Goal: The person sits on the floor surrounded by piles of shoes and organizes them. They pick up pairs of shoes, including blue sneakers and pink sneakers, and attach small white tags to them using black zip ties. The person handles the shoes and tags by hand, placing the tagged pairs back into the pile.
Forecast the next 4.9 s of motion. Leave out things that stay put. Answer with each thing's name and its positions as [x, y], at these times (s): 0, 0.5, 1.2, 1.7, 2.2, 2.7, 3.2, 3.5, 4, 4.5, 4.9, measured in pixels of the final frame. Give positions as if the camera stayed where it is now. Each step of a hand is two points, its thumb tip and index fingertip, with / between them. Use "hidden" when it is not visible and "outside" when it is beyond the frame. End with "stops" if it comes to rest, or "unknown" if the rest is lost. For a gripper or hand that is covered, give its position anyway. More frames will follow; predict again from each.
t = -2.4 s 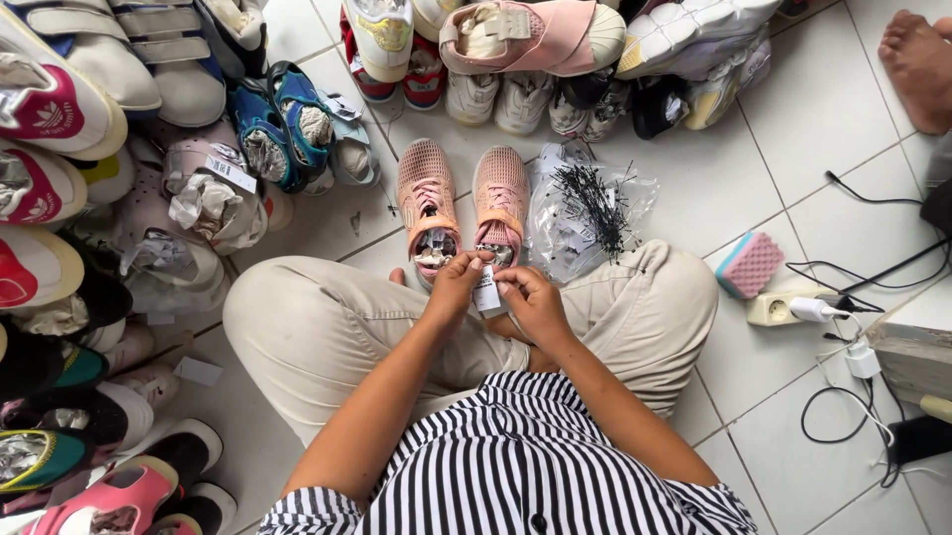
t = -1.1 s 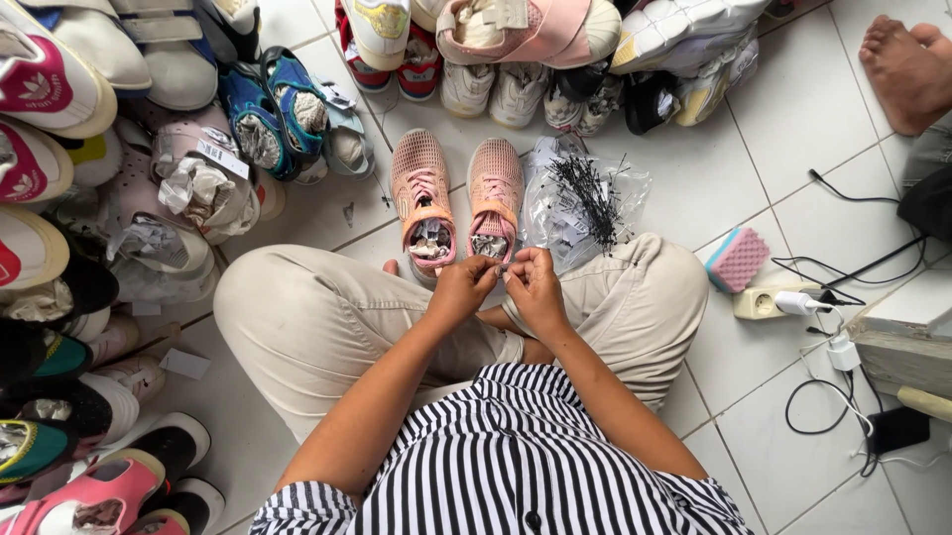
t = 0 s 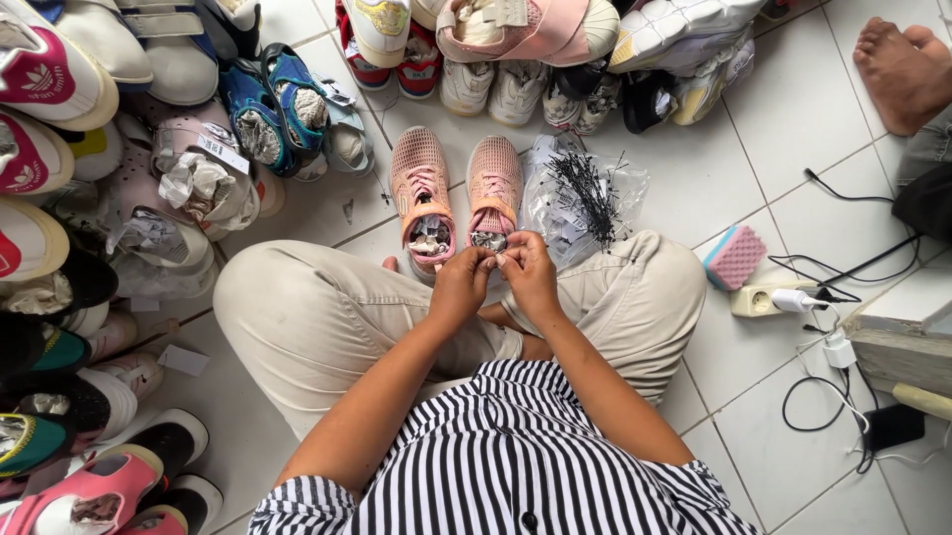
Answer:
left hand: [491, 257]/[492, 257] [490, 258]/[493, 256] [457, 234]/[460, 236] [451, 234]/[456, 235] [479, 223]/[478, 225] [457, 204]/[456, 194] [471, 223]/[465, 199] [477, 206]/[481, 190] [483, 202]/[497, 198] [484, 201]/[498, 194] [487, 201]/[496, 189]
right hand: [502, 256]/[509, 240] [498, 261]/[499, 255] [503, 269]/[504, 255] [525, 271]/[511, 258] [486, 240]/[479, 232] [514, 199]/[511, 196] [530, 213]/[522, 210] [524, 197]/[518, 194] [526, 195]/[519, 193] [524, 195]/[525, 194] [512, 194]/[513, 192]

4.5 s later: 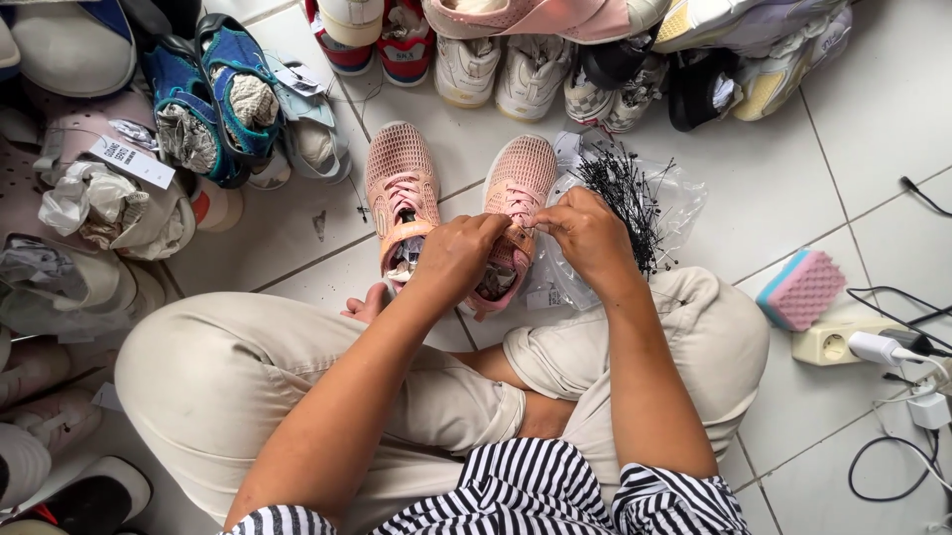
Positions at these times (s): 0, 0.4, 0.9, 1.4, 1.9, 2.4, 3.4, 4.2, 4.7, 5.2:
left hand: [484, 233]/[503, 225] [489, 231]/[501, 217] [498, 243]/[481, 250] [496, 249]/[494, 245] [488, 244]/[489, 241] [498, 247]/[495, 243] [498, 225]/[503, 222] [500, 228]/[499, 206] stops
right hand: [535, 226]/[536, 225] [520, 224]/[521, 220] [516, 228]/[513, 228] [514, 235]/[510, 234] [511, 226]/[505, 227] [511, 225]/[503, 225] [511, 236]/[510, 227] [515, 229]/[516, 219] stops

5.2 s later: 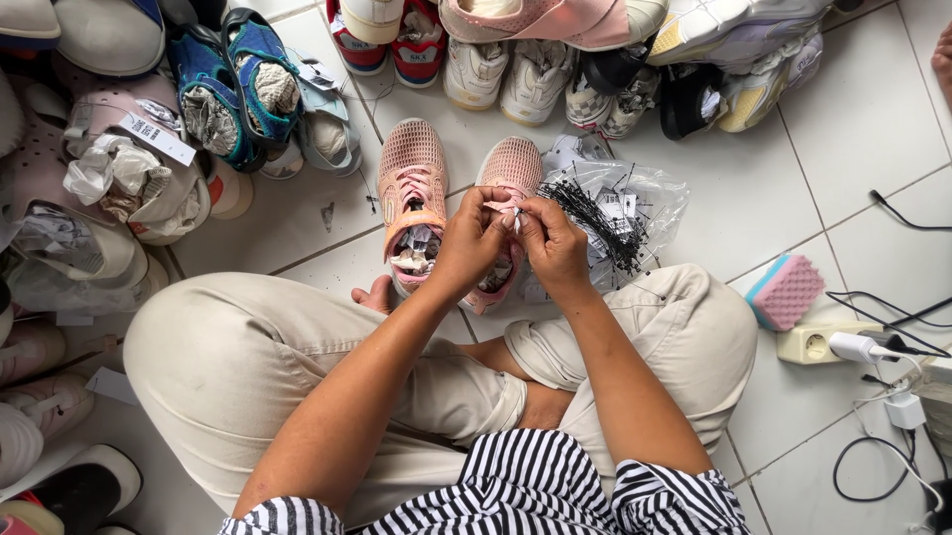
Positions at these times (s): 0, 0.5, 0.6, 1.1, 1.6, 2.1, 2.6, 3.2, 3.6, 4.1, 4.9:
peach mesh sneaker with orange strap: [412, 202] [412, 202] [412, 202] [412, 202] [412, 202] [412, 202] [412, 202] [412, 202] [412, 202] [419, 210] [336, 179]
peach mesh sneaker with orange strap: [503, 217] [503, 217] [503, 217] [503, 217] [503, 217] [503, 217] [503, 217] [503, 217] [503, 217] [506, 221] [462, 203]
small white barcode tag: [513, 214] [515, 213] [516, 213] [518, 212] [513, 209] [522, 221] [523, 224] [528, 222] [531, 222] [535, 221] hidden
left hand: [507, 217]/[506, 198] [503, 216]/[505, 197] [503, 217]/[505, 197] [510, 224]/[511, 203] [503, 219]/[503, 204] [508, 214]/[507, 204] [513, 220]/[506, 225] [508, 224]/[504, 231] [507, 223]/[506, 229] [426, 268]/[396, 220] [338, 210]/[317, 192]
right hand: [527, 209]/[522, 203] [518, 212]/[515, 207] [521, 213]/[514, 210] [517, 217]/[516, 220] [514, 216]/[511, 219] [528, 212]/[525, 210] [526, 212]/[522, 211] [516, 217]/[512, 220] [522, 217]/[516, 209] [477, 309]/[496, 293] [478, 273]/[482, 278]

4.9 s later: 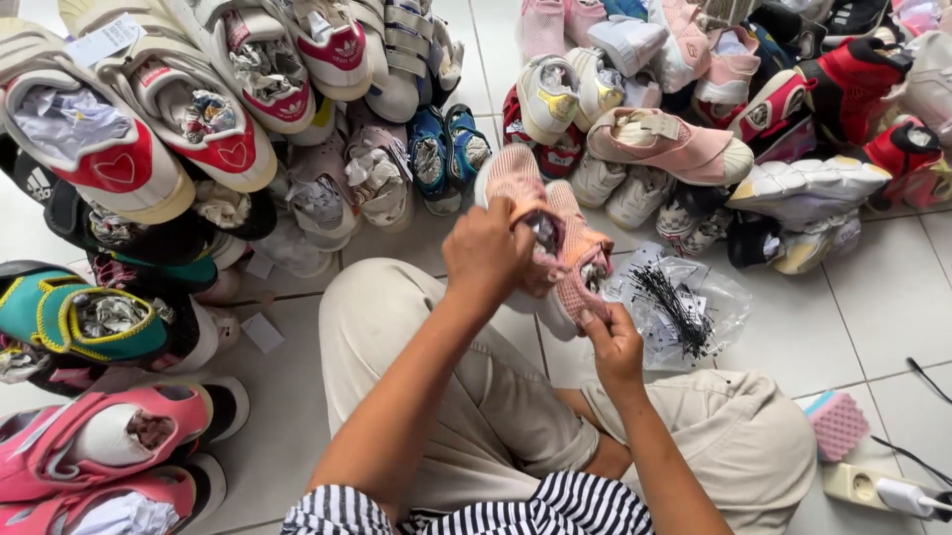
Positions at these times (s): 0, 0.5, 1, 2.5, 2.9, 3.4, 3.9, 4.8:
peach mesh sneaker with orange strap: [519, 208] outside outside [453, 63] stops
peach mesh sneaker with orange strap: [576, 260] [504, 93] [491, 83] [477, 106] stops
light pink slip-on sneaker: [680, 48] [680, 48] [680, 48] [680, 48] [680, 48] [669, 32] [674, 62] [578, 248]
light pink slip-on sneaker: [727, 67] [727, 67] [727, 67] [727, 67] [727, 67] [727, 67] [732, 94] [640, 270]
left hand: [519, 226]/[505, 212] outside [481, 5]/outside unknown
right hand: [587, 310]/[586, 316] [517, 132]/[513, 121] [488, 107]/[490, 102] outside [700, 298]/[698, 294] [713, 115]/[756, 79] [713, 143]/[754, 103] [585, 337]/[630, 341]

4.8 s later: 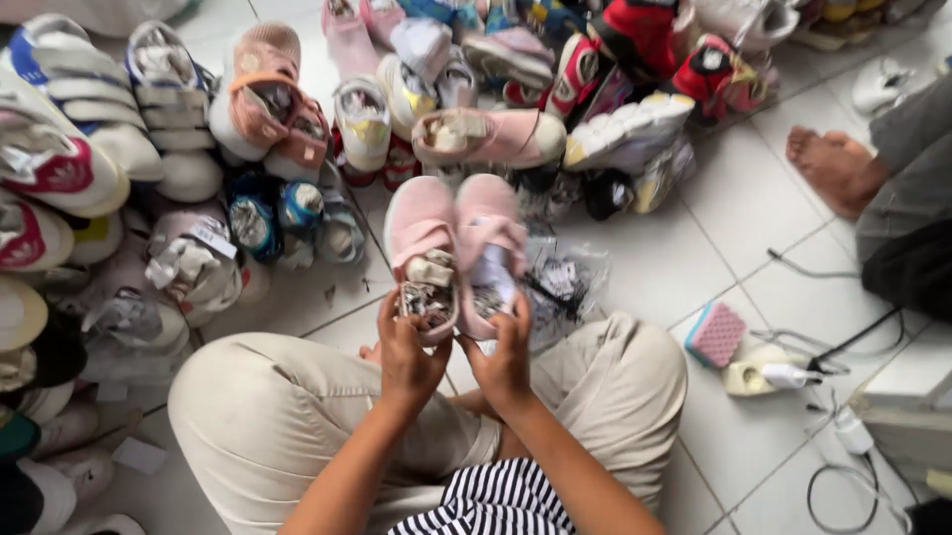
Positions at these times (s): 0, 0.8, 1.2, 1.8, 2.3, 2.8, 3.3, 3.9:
light pink slip-on sneaker: [422, 253] [409, 303] [417, 297] stops
light pink slip-on sneaker: [489, 253] [458, 294] stops
bundle of black zip ties: [553, 297] [553, 297] [531, 297] [539, 312] [541, 309] [545, 300] stops
white barcode label: hidden hidden hidden [590, 279] [592, 259] [590, 280] [590, 268] [497, 287]
left hand: [447, 327]/[421, 326] [442, 358]/[418, 337] [549, 317]/[564, 300] [531, 321]/[532, 318] [531, 320]/[536, 314] [542, 276]/[549, 266] [572, 266]/[562, 267] [493, 277]/[497, 280]
right hand: [458, 331]/[494, 324] [592, 277]/[579, 269] [556, 282]/[568, 274] [588, 282]/[585, 282] [612, 253]/[609, 255] [603, 273]/[597, 269] [600, 270]/[593, 263] [570, 266]/[565, 259]

